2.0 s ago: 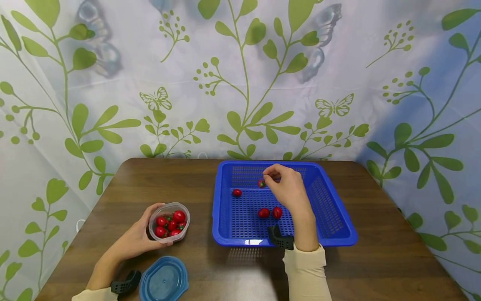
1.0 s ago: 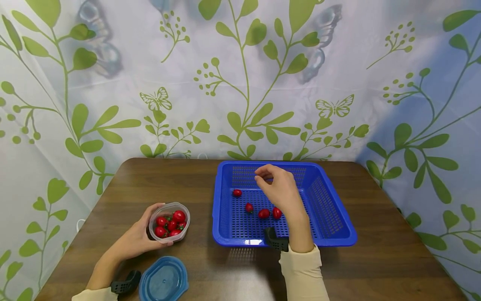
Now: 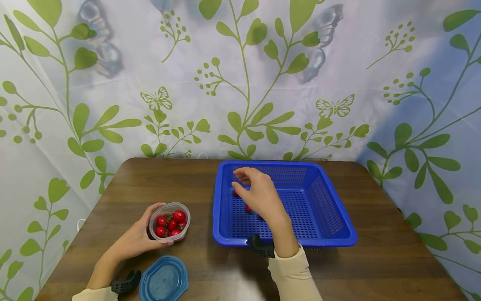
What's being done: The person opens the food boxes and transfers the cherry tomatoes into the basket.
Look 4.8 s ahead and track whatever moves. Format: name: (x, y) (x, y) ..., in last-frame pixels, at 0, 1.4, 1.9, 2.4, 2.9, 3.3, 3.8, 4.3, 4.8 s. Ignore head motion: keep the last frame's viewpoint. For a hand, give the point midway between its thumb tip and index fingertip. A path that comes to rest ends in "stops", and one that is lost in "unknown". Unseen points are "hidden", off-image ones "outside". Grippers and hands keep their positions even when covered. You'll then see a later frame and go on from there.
right hand: (237, 180) (191, 204) (181, 211) (177, 217) (177, 222) stops

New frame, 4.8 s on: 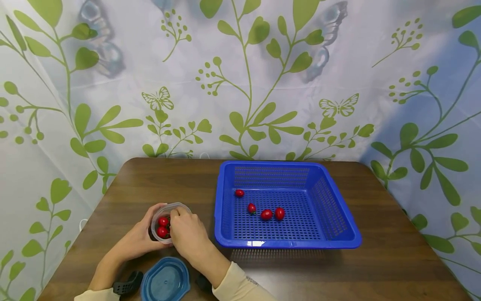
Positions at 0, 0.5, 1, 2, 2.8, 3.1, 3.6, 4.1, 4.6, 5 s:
large red cherry tomato: hidden hidden hidden (168, 217) (173, 209) (177, 206) (190, 197) (199, 191) (208, 187) (218, 183)
right hand: (176, 223) (173, 221) (171, 222) (172, 219) (175, 211) (179, 207) (193, 199) (203, 193) (211, 190) (221, 185)

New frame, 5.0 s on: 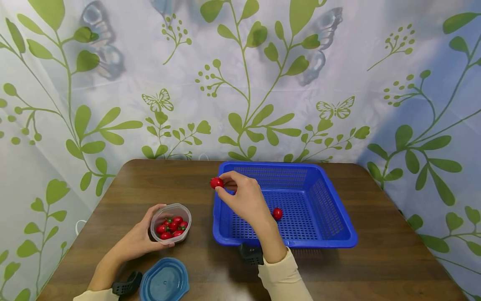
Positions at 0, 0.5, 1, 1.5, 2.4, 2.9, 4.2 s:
large red cherry tomato: (217, 183) (232, 178) (241, 178) (250, 177) (257, 179) (246, 187) (246, 187)
right hand: (220, 186) (236, 180) (246, 179) (254, 178) (261, 179) (262, 179) (237, 183)

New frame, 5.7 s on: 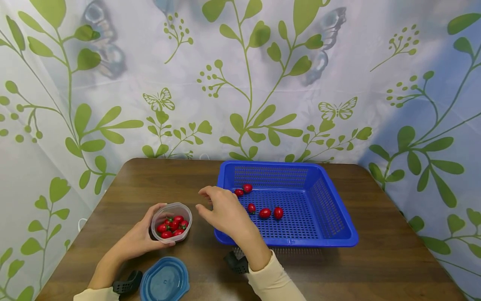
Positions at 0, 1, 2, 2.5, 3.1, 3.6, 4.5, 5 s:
right hand: (200, 202) (181, 217) (171, 226) stops

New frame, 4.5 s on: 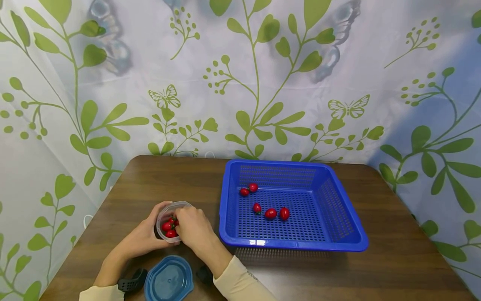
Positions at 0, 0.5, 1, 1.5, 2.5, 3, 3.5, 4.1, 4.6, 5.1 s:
small oval cherry tomato: hidden hidden hidden hidden (177, 218) (184, 210) (190, 204) (202, 197) (213, 194) (221, 191)
right hand: (177, 225) (179, 225) (179, 224) (177, 224) (178, 216) (184, 207) (192, 201) (204, 193) (215, 188) (224, 184)

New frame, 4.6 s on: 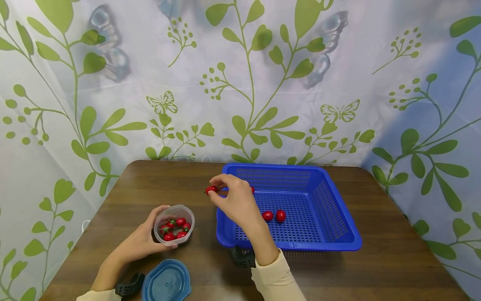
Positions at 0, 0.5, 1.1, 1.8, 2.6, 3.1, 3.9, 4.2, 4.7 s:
small oval cherry tomato: (212, 190) (219, 187) (233, 183) (248, 183) (241, 201) stops
right hand: (213, 190) (221, 187) (235, 182) (251, 182) (260, 182) (260, 182) (250, 182) (244, 184) (234, 187)

